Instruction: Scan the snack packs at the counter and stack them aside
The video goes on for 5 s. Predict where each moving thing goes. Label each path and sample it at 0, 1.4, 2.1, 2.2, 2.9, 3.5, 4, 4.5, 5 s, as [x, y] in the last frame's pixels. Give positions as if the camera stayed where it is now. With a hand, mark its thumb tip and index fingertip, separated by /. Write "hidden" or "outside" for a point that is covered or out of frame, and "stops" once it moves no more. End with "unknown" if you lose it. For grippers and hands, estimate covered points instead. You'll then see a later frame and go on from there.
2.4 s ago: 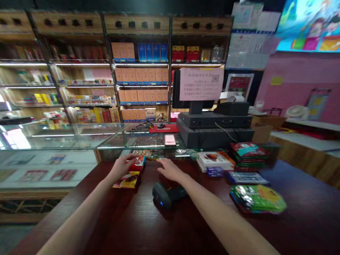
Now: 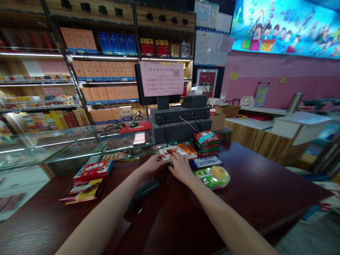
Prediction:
white and orange Dove chocolate box: [173, 152] [152, 155] [142, 159] [143, 160] [141, 161] [140, 160] [134, 167] [127, 166] [129, 163]
left hand: [166, 162]/[166, 158] [138, 167]/[132, 151] [125, 171]/[120, 157] [125, 171]/[120, 157] [126, 178]/[119, 158] [126, 175]/[120, 159] [122, 168]/[115, 160] [127, 170]/[111, 157] [128, 169]/[115, 156]
right hand: [171, 167]/[168, 155] [164, 163]/[166, 149] [155, 168]/[158, 153] [155, 168]/[158, 153] [155, 163]/[158, 149] [154, 162]/[155, 151] [150, 171]/[149, 161] [139, 178]/[132, 168] [138, 183]/[135, 164]

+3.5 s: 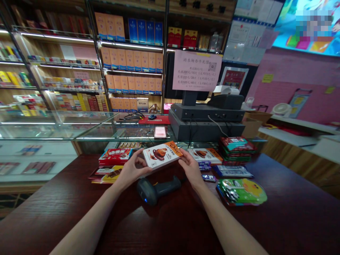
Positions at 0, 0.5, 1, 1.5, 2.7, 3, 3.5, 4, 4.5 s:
white and orange Dove chocolate box: [163, 154] [155, 160] [151, 159] [153, 156] [160, 156] stops
black handheld barcode scanner: [158, 190] [158, 190] [158, 190] [158, 190] [157, 190] [157, 191] [168, 182] [171, 178] [172, 176]
left hand: [150, 168]/[143, 150] [147, 160]/[139, 150] [151, 163]/[136, 147] [152, 162]/[140, 146] [150, 162]/[151, 156] [150, 163]/[151, 156] [149, 160]/[150, 155] stops
right hand: [179, 160]/[179, 148] [171, 168]/[170, 157] [164, 174]/[157, 162] [162, 178]/[160, 158] [163, 205]/[157, 178] [160, 202]/[155, 182] [172, 194]/[167, 177] [175, 188]/[171, 174] [175, 186]/[172, 172]

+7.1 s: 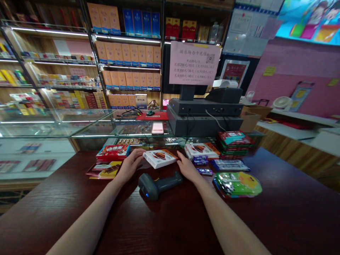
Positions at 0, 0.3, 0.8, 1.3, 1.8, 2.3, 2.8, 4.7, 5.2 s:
white and orange Dove chocolate box: [160, 157] [160, 157] [158, 155] [157, 149] [156, 147] [153, 145] [149, 142] [108, 147] [111, 147]
left hand: [144, 156]/[145, 153] [143, 155]/[144, 150] [142, 153]/[142, 147] [143, 155]/[141, 144] [144, 159]/[140, 144] [140, 158]/[135, 143] [134, 155]/[132, 143] unknown
right hand: [178, 160]/[176, 150] [177, 161]/[176, 152] [175, 161]/[174, 151] [175, 158]/[174, 146] [174, 158]/[175, 145] [172, 159]/[173, 145] [170, 160]/[169, 144] [120, 153]/[123, 143] [120, 153]/[123, 143]

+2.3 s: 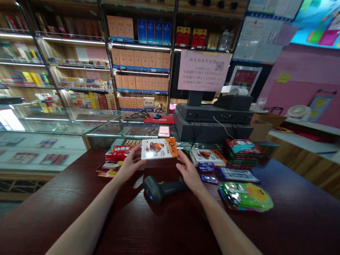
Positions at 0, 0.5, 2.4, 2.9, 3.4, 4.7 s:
white and orange Dove chocolate box: [159, 148] [156, 145] [117, 147] [120, 148] stops
right hand: [177, 164]/[178, 149] [175, 164]/[175, 148] [128, 153]/[131, 144] [127, 154]/[131, 144] [129, 155]/[133, 145] [179, 163]/[175, 156]

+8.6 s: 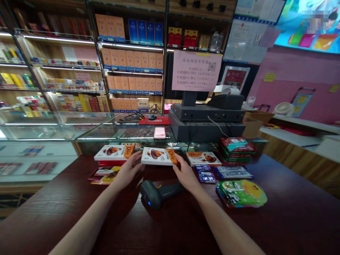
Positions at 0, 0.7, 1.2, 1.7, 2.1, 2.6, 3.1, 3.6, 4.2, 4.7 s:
white and orange Dove chocolate box: [159, 156] [164, 157] [162, 158] [156, 161] [155, 161] [151, 162] [153, 161] stops
left hand: [142, 165]/[142, 152] [144, 168]/[150, 157] [143, 168]/[149, 158] [139, 167]/[147, 165] [142, 168]/[150, 163] [148, 169]/[154, 157] [148, 170]/[151, 157] [143, 167]/[145, 162] stops
right hand: [175, 166]/[174, 154] [177, 165]/[177, 156] [176, 166]/[176, 156] [173, 167]/[172, 156] [173, 167]/[170, 157] [162, 170]/[158, 163] [165, 167]/[161, 162] [164, 174]/[160, 160] [165, 207]/[156, 186] [165, 201]/[159, 185]

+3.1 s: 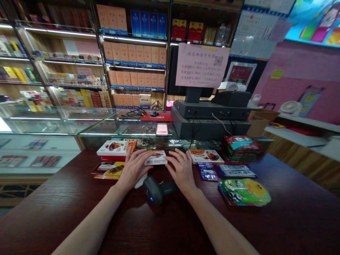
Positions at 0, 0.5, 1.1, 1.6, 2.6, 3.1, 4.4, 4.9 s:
white and orange Dove chocolate box: [156, 157] [155, 155] [155, 155] [155, 155] [155, 155] [155, 155] [162, 161] [162, 160]
black handheld barcode scanner: [163, 190] [163, 190] [163, 189] [164, 188] [169, 179] [165, 190] stops
left hand: [151, 166]/[154, 153] [146, 163]/[148, 159] [146, 163]/[147, 159] [144, 162]/[148, 157] [144, 161]/[146, 151] [144, 161]/[147, 155] [144, 161]/[148, 157] [143, 159]/[147, 153]
right hand: [168, 163]/[164, 158] [167, 171]/[163, 157] [167, 203]/[159, 182] [168, 197]/[161, 181] [173, 192]/[168, 176] [170, 200]/[163, 185] [179, 161]/[179, 153] [180, 159]/[177, 154]

